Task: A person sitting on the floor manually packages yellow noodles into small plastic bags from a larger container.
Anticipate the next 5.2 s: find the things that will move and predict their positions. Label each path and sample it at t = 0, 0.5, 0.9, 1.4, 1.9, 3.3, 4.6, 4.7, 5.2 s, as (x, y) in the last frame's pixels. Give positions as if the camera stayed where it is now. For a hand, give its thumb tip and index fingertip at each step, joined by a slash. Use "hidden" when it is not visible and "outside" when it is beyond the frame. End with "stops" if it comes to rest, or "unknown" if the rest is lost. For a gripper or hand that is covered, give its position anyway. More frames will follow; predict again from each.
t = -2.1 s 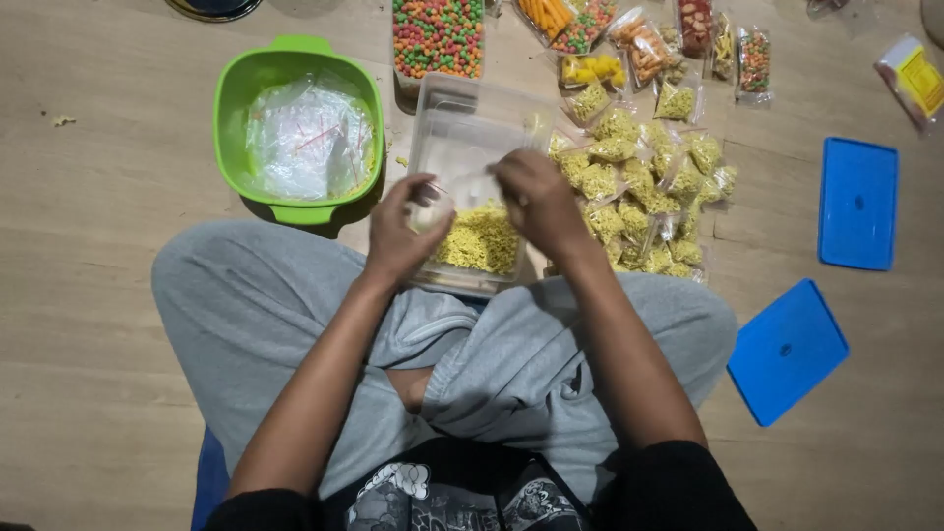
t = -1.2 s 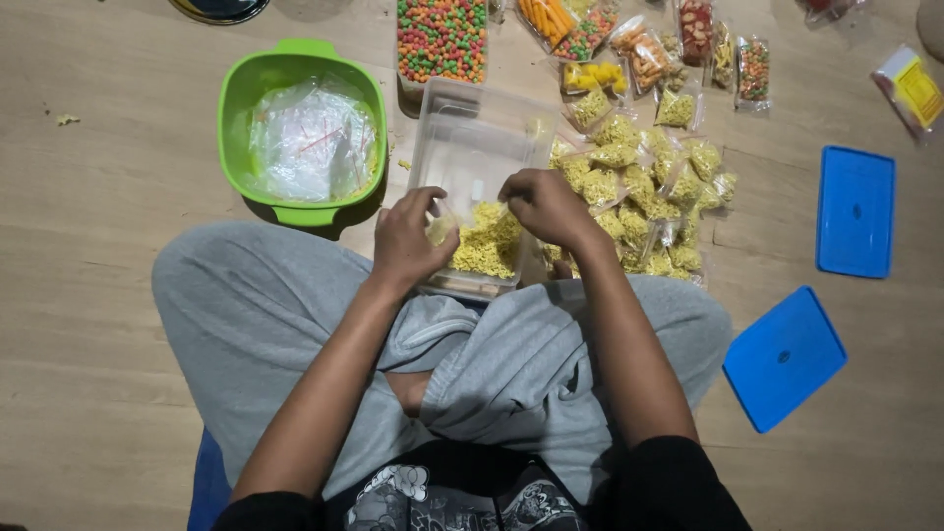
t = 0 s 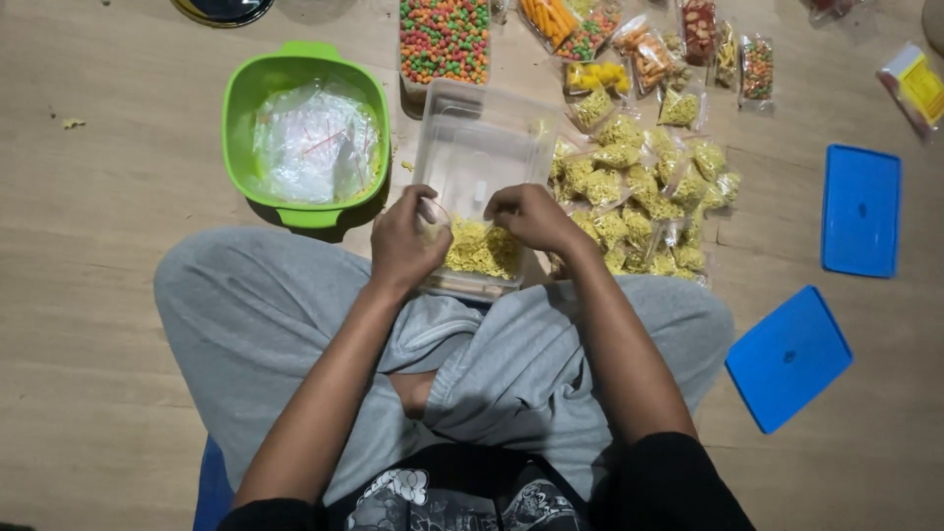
small clear plastic bag of yellow noodles: (432, 218) (425, 219) (401, 205) (432, 220) (428, 221) (383, 206) (400, 211) (405, 208) (426, 224)
small clear plastic spoon: (481, 223) (494, 185) (488, 199) (482, 216) (483, 192) (509, 192) (511, 193) hidden hidden
left hand: (446, 231)/(435, 197) (450, 216)/(432, 186) (424, 195)/(409, 182) (458, 226)/(444, 204) (457, 218)/(442, 194) (406, 188)/(387, 184) (427, 193)/(412, 187) (431, 198)/(410, 186) (452, 219)/(439, 201)
right hand: (496, 220)/(487, 219) (513, 187)/(498, 185) (469, 229)/(457, 230) (503, 208)/(492, 207) (507, 195)/(493, 189) (524, 184)/(509, 176) (527, 193)/(513, 183) (519, 206)/(504, 200) (479, 233)/(470, 232)

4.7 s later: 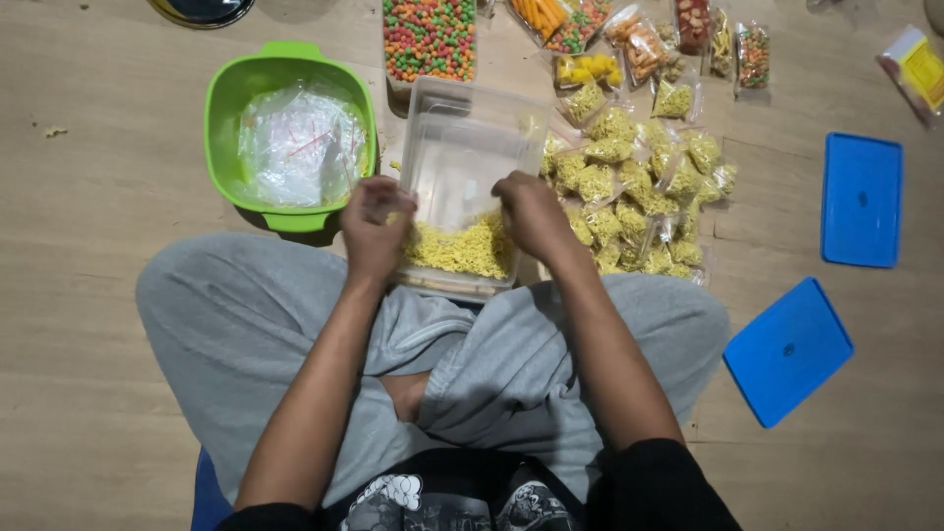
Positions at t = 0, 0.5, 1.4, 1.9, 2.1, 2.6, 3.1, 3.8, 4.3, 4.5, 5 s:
small clear plastic bag of yellow noodles: (391, 211) (413, 227) (405, 216) (413, 227) (427, 229) (415, 224) (426, 226) (438, 235) (445, 238) (444, 235) (398, 215)
small clear plastic spoon: hidden hidden hidden hidden (484, 219) (493, 197) (489, 205) (483, 217) hidden hidden hidden
left hand: (416, 200)/(395, 189) (439, 221)/(425, 203) (435, 207)/(411, 178) (442, 222)/(414, 179) (449, 235)/(427, 182) (451, 222)/(416, 175) (453, 230)/(434, 183) (446, 238)/(432, 177) (461, 246)/(447, 183) (465, 247)/(463, 225) (425, 208)/(412, 197)
right hand: (509, 205)/(493, 199) (469, 233)/(460, 232) (507, 208)/(497, 206) (475, 231)/(469, 230) (504, 210)/(491, 209) (513, 198)/(499, 192) (479, 235)/(467, 223) (507, 208)/(494, 205) (458, 228)/(452, 223) (467, 223)/(456, 216) (490, 223)/(475, 217)

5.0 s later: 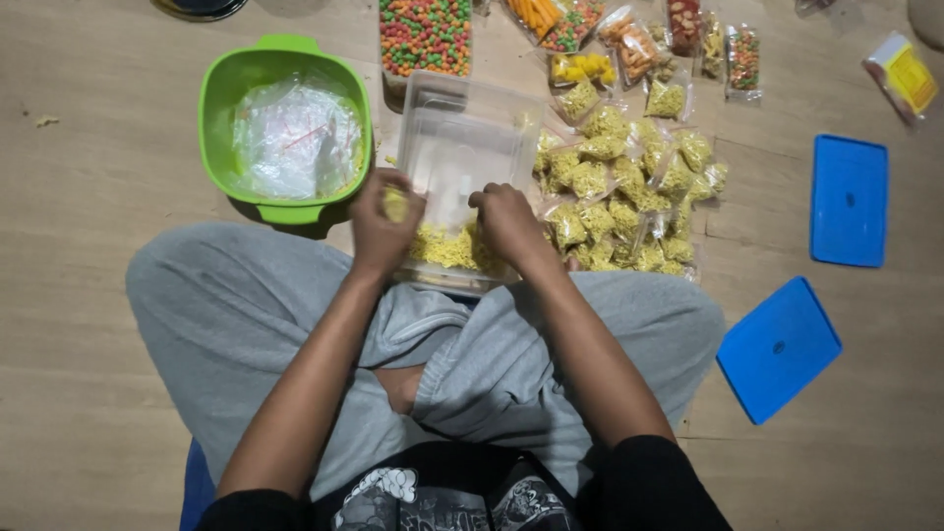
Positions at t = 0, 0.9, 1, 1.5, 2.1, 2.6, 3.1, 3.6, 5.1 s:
small clear plastic bag of yellow noodles: (395, 205) (437, 227) (431, 227) (399, 207) (412, 218) (430, 227) (404, 212) (405, 216) (433, 220)
left hand: (422, 199)/(409, 187) (458, 232)/(437, 213) (458, 230)/(440, 216) (428, 198)/(412, 195) (428, 217)/(409, 207) (454, 230)/(435, 217) (432, 202)/(417, 199) (429, 212)/(410, 205) (456, 237)/(443, 183)
right hand: (486, 217)/(471, 210) (482, 209)/(464, 206) (477, 205)/(461, 200) (484, 213)/(474, 210) (468, 228)/(459, 226) (479, 203)/(469, 208) (479, 222)/(467, 216) (465, 233)/(456, 230) (454, 222)/(445, 220)

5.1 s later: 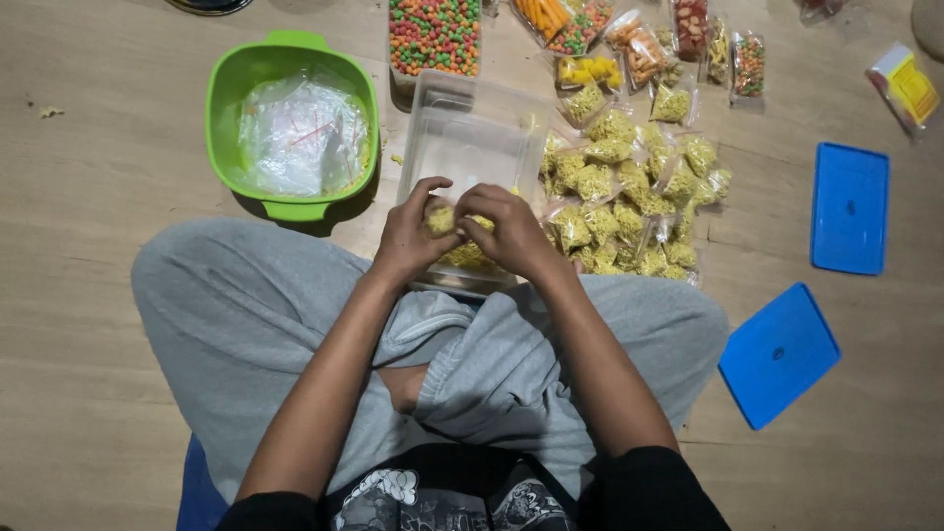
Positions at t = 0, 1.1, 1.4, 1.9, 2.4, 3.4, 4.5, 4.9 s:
small clear plastic bag of yellow noodles: (441, 220) (447, 239) (454, 245) (449, 246) (446, 256) (457, 260) (458, 271) (457, 270)
left hand: (464, 237)/(452, 183) (452, 215)/(450, 207) (445, 215)/(447, 211) (431, 215)/(432, 211) (432, 228)/(434, 227) (446, 234)/(448, 234) (458, 251)/(457, 246) (455, 254)/(453, 255)
right hand: (462, 222)/(454, 220) (465, 219)/(464, 209) (472, 225)/(473, 204) (474, 210)/(469, 189) (465, 235)/(456, 210) (463, 242)/(464, 238) (461, 248)/(462, 247) (465, 259)/(468, 258)

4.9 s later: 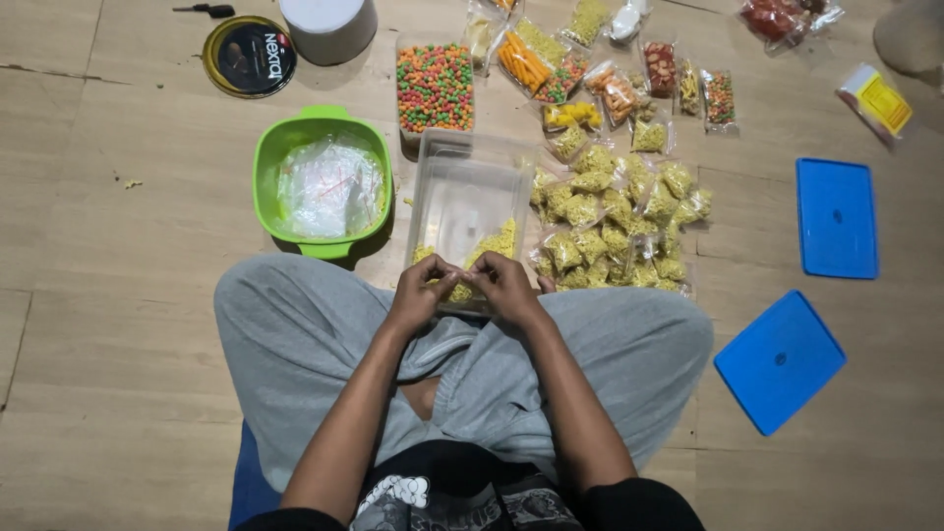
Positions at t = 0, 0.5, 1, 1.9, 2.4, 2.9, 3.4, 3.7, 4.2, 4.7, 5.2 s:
small clear plastic bag of yellow noodles: (460, 288) (504, 265) (564, 247) stops
small clear plastic zip bag: hidden hidden hidden (324, 202) (422, 267) (449, 271) (452, 275) (451, 277) (444, 283) (443, 283) (420, 263)
left hand: (458, 275)/(457, 276) (439, 247)/(443, 255) (340, 221)/(335, 199) (330, 200)/(311, 173) (435, 276)/(420, 235) (449, 274)/(443, 249) (444, 272)/(434, 244) (472, 298)/(453, 239) (460, 289)/(462, 255) (461, 293)/(458, 254) (429, 253)/(427, 235)
right hand: (467, 279)/(470, 278) (510, 261)/(517, 260) (564, 255)/(577, 239) (567, 253)/(572, 246) (470, 274)/(472, 251) (466, 276)/(472, 251) (473, 270)/(477, 261) (456, 277)/(461, 272) (464, 279)/(450, 278) (475, 283)/(452, 283) (474, 244)/(464, 232)

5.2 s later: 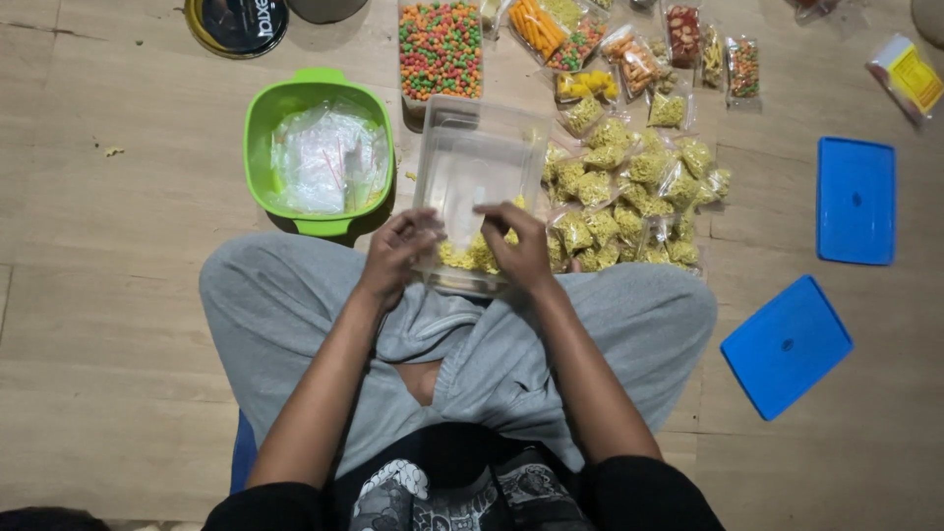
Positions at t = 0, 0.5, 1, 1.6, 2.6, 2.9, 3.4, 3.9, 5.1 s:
small clear plastic zip bag: (425, 245) (381, 225) (394, 232) (440, 235) (415, 213) (403, 224) (448, 240) (390, 195) (378, 210)
small clear plastic spoon: hidden hidden hidden (488, 217) hidden hidden (471, 219) hidden (501, 202)
left hand: (435, 234)/(432, 215) (369, 202)/(376, 196) (403, 219)/(396, 202) (450, 247)/(446, 211) (439, 213)/(416, 186) (431, 220)/(408, 190) (465, 253)/(461, 210) (415, 186)/(380, 159) (396, 204)/(368, 183)
right hand: (482, 226)/(472, 212) (474, 238)/(470, 231) (440, 237)/(435, 233) (502, 210)/(493, 210) (477, 245)/(474, 241) (479, 241)/(471, 242) (492, 213)/(485, 214) (496, 223)/(488, 219) (519, 200)/(503, 195)

